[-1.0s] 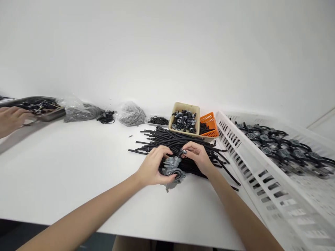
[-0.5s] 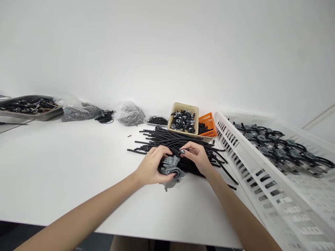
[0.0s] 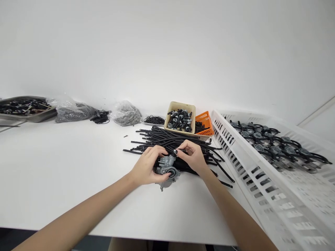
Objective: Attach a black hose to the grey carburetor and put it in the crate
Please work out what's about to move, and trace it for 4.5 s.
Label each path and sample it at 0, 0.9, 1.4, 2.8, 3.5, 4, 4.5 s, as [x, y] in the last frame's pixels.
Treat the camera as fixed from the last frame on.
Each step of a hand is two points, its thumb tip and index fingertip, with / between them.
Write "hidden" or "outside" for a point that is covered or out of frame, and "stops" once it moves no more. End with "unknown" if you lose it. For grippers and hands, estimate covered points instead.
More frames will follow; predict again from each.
right hand: [175, 150]/[180, 153] [170, 151]/[179, 154] [177, 155]/[172, 150] [174, 151]/[169, 144] [176, 147]/[174, 145] [177, 147]/[184, 150] [177, 151]/[178, 156]

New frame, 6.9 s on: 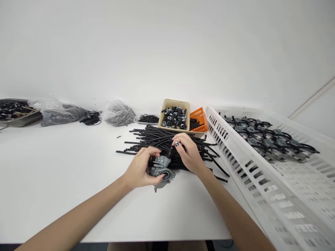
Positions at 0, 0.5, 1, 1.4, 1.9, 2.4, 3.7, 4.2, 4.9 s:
right hand: [177, 142]/[174, 147] [168, 159]/[168, 132] [165, 159]/[169, 130] [163, 157]/[167, 131] [164, 161]/[167, 150] [167, 153]/[167, 150] [169, 152]/[166, 152] [171, 151]/[164, 152] [162, 162]/[163, 161]

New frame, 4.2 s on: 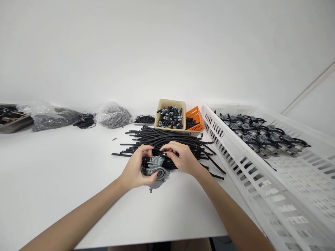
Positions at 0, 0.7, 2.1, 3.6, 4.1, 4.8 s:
grey metal carburetor: [157, 172] [155, 172] [126, 140] [138, 149] [138, 148] [135, 148]
black rubber hose: hidden hidden [173, 138] [184, 139] [177, 144] [195, 151]
carburetor cap with black elbow: [162, 153] [162, 154] [119, 118] [138, 127] [136, 126] [131, 126]
left hand: [156, 171]/[154, 149] [155, 172]/[153, 149] [114, 131]/[131, 130] [133, 140]/[137, 136] [131, 141]/[135, 136] [128, 140]/[130, 136]
right hand: [167, 151]/[160, 153] [158, 163]/[160, 162] [180, 140]/[177, 140] [195, 131]/[199, 126] [147, 158]/[151, 159] [164, 148]/[164, 150]

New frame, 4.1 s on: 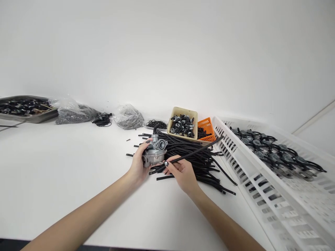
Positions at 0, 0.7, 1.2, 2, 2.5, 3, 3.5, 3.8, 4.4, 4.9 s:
grey metal carburetor: [155, 151] [153, 151] [154, 151] [151, 153] [151, 154] [149, 153] [152, 153] [157, 156] [159, 158] [159, 159]
black rubber hose: [195, 152] [213, 161] [184, 161] [199, 186] [199, 185] [191, 180] [183, 163] [178, 145] [174, 143] [169, 162]
carburetor cap with black elbow: [155, 130] [152, 130] [154, 130] [152, 133] [152, 134] [150, 133] [152, 130] [157, 134] [159, 136] [161, 137]
left hand: [150, 143]/[153, 139] [149, 143]/[149, 138] [150, 144]/[151, 140] [147, 147]/[145, 144] [146, 149]/[144, 144] [144, 147]/[142, 143] [145, 142]/[151, 141] [150, 145]/[154, 144] [152, 145]/[157, 145] [149, 144]/[157, 146]
right hand: [165, 162]/[167, 163] [182, 154]/[180, 156] [168, 161]/[169, 164] [162, 169]/[165, 171] [162, 167]/[166, 170] [161, 167]/[164, 170] [168, 166]/[167, 165] [168, 162]/[177, 154] [168, 164]/[172, 146] [169, 167]/[169, 145]

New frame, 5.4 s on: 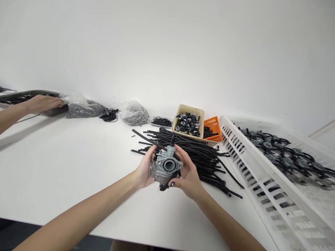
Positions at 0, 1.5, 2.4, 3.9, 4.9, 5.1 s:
grey metal carburetor: [165, 166] [160, 148] [163, 152] [167, 173] stops
black rubber hose: [161, 148] [169, 154] [172, 154] [168, 189] stops
carburetor cap with black elbow: [172, 143] [165, 132] [168, 134] [182, 152] [183, 155] [183, 154]
left hand: [160, 144]/[169, 155] [163, 146]/[159, 137] [163, 147]/[160, 139] [166, 149]/[182, 167] [166, 150]/[181, 165] [167, 150]/[180, 164]
right hand: [168, 183]/[173, 145] [173, 162]/[171, 162] [169, 163]/[175, 151] [183, 154]/[178, 152] [184, 155]/[180, 156] [184, 155]/[180, 156]

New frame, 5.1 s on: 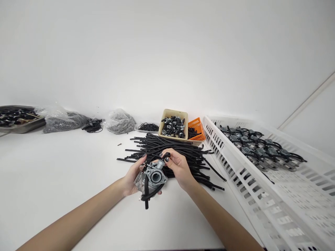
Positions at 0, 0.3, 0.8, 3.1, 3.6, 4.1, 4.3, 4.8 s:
grey metal carburetor: [152, 178] [152, 178] [152, 163] [263, 169] [264, 170] [271, 171] [268, 171] [265, 171]
black rubber hose: [153, 193] [153, 193] [153, 171] [262, 176] [262, 177] [268, 178] [265, 178] [263, 177]
carburetor cap with black elbow: [165, 157] [166, 157] [157, 144] hidden hidden hidden hidden hidden
left hand: [151, 155]/[165, 167] [151, 155]/[163, 170] [145, 150]/[153, 149] unknown
right hand: [164, 157]/[162, 159] [165, 158]/[163, 159] [164, 156]/[164, 144] [269, 179]/[258, 160] [268, 175]/[257, 157] [278, 182]/[267, 158] [271, 182]/[263, 159] [272, 184]/[262, 158]

